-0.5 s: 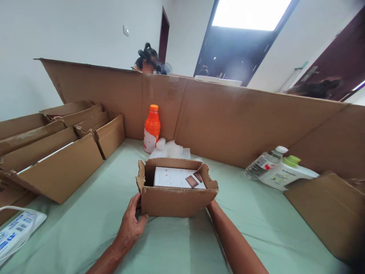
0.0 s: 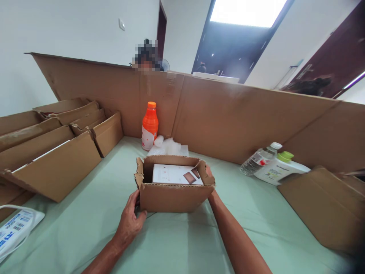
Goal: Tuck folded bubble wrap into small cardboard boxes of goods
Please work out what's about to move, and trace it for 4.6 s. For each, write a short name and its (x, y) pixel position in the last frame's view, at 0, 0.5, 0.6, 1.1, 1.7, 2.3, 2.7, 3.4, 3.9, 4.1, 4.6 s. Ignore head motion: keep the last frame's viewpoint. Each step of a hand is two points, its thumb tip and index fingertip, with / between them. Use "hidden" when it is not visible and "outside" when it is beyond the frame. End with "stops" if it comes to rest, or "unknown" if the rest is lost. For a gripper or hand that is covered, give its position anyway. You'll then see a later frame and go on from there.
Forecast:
small open cardboard box holding a white product package: (174, 186) (173, 185) (174, 186) (175, 187) (174, 188) (172, 189) (172, 185) (176, 185) (175, 169) stops
clear bubble wrap strip: hidden hidden hidden hidden (199, 216) (204, 229) (166, 255) (158, 233) (158, 233) (158, 233) (157, 246)
left hand: (143, 209)/(141, 191) (143, 209)/(141, 191) (143, 209)/(140, 191) (142, 210)/(141, 190) (142, 210)/(141, 192) (142, 210)/(140, 192) (142, 208)/(138, 189) (135, 206)/(133, 189) (150, 182)/(150, 169) (142, 202)/(142, 191) (136, 235)/(137, 241)

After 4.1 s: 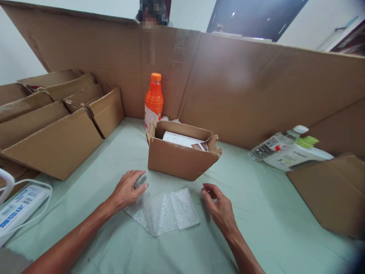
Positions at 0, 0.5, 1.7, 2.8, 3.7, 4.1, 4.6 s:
clear bubble wrap strip: (163, 210) (161, 223) (162, 211) (163, 208) (150, 217) (141, 217) (140, 217)
left hand: (146, 184)/(146, 173) (141, 213)/(142, 217) (145, 212)/(148, 197) (152, 225)/(161, 211) (133, 202)/(142, 202) (122, 217)/(137, 210) (128, 257)/(140, 241)
right hand: (201, 190)/(199, 186) (189, 209)/(187, 213) (180, 214)/(176, 203) (205, 203)/(205, 196) (170, 262)/(164, 229) (149, 269)/(142, 246) (153, 252)/(148, 254)

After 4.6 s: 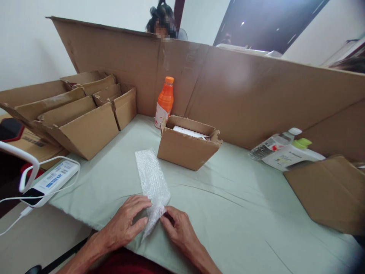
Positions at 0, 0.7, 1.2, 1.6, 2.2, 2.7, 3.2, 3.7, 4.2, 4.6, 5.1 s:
clear bubble wrap strip: (154, 190) (154, 187) (153, 187) (154, 185) (151, 186) (152, 184) (152, 183) stops
left hand: (144, 218)/(153, 208) (131, 236)/(152, 204) (142, 224)/(151, 200) (144, 226)/(156, 200) (146, 200)/(154, 194) (147, 201)/(151, 189) (144, 201)/(149, 187) (147, 202)/(149, 188) (146, 202)/(151, 196) (144, 200)/(149, 201) (146, 206)/(150, 191)
right hand: (163, 218)/(158, 220) (161, 210)/(158, 208) (159, 214)/(155, 209) (158, 215)/(156, 215) (163, 208)/(160, 196) (167, 193)/(164, 190) (168, 197)/(165, 187) (167, 205)/(161, 203) (167, 198)/(164, 192) (164, 208)/(159, 198) (163, 204)/(158, 199)

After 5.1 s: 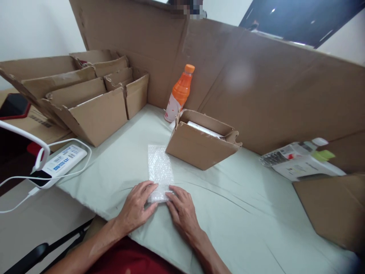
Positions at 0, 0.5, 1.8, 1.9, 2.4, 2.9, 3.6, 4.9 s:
clear bubble wrap strip: (161, 176) (161, 174) (163, 173) (163, 172) (163, 181) (165, 183) (166, 206) (195, 119)
left hand: (153, 200)/(158, 186) (155, 190)/(156, 191) (157, 188)/(160, 187) (158, 185)/(159, 185) (154, 190)/(160, 185) (156, 184)/(159, 175) (167, 198)/(161, 175) (176, 151)/(174, 134)
right hand: (170, 200)/(165, 195) (170, 193)/(167, 186) (173, 190)/(171, 185) (172, 190)/(172, 180) (168, 192)/(164, 187) (170, 191)/(167, 190) (171, 194)/(168, 185) (201, 115)/(205, 115)

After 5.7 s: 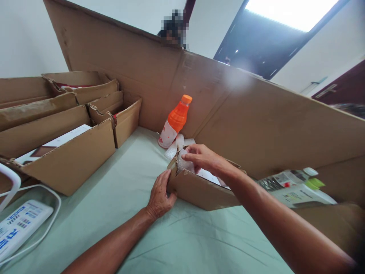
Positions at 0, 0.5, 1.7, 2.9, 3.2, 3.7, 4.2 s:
clear bubble wrap strip: (185, 161) (183, 162) (181, 168) (182, 170) stops
right hand: (182, 157)/(184, 160) (181, 163)/(183, 163) (182, 161)/(179, 161) (184, 162)/(182, 162) (185, 162)/(182, 161) stops

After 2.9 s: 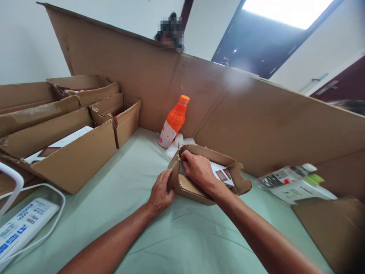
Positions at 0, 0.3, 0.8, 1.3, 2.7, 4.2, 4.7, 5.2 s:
small open cardboard box holding a white product package: (208, 177) (208, 177) (208, 177) (208, 178) (207, 177) (233, 250) outside outside
clear bubble wrap strip: (182, 168) (183, 167) (184, 167) (184, 168) (182, 164) (207, 214) hidden hidden
left hand: (170, 189)/(173, 169) (171, 190)/(173, 169) (172, 189)/(173, 170) (171, 190)/(173, 170) (171, 186)/(171, 166) (204, 250)/(194, 223) outside outside
right hand: (184, 160)/(182, 160) (184, 160)/(181, 159) (186, 159)/(183, 158) (187, 160)/(184, 161) (234, 197)/(238, 188) outside/(274, 263) outside outside

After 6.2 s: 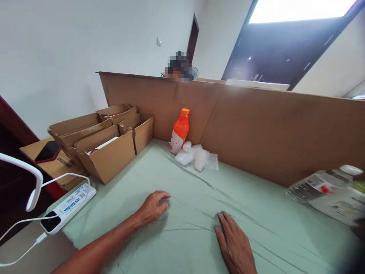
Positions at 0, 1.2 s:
left hand: (165, 206)/(171, 199) (159, 201)/(166, 197)
right hand: (215, 227)/(216, 214) (183, 196)/(184, 187)

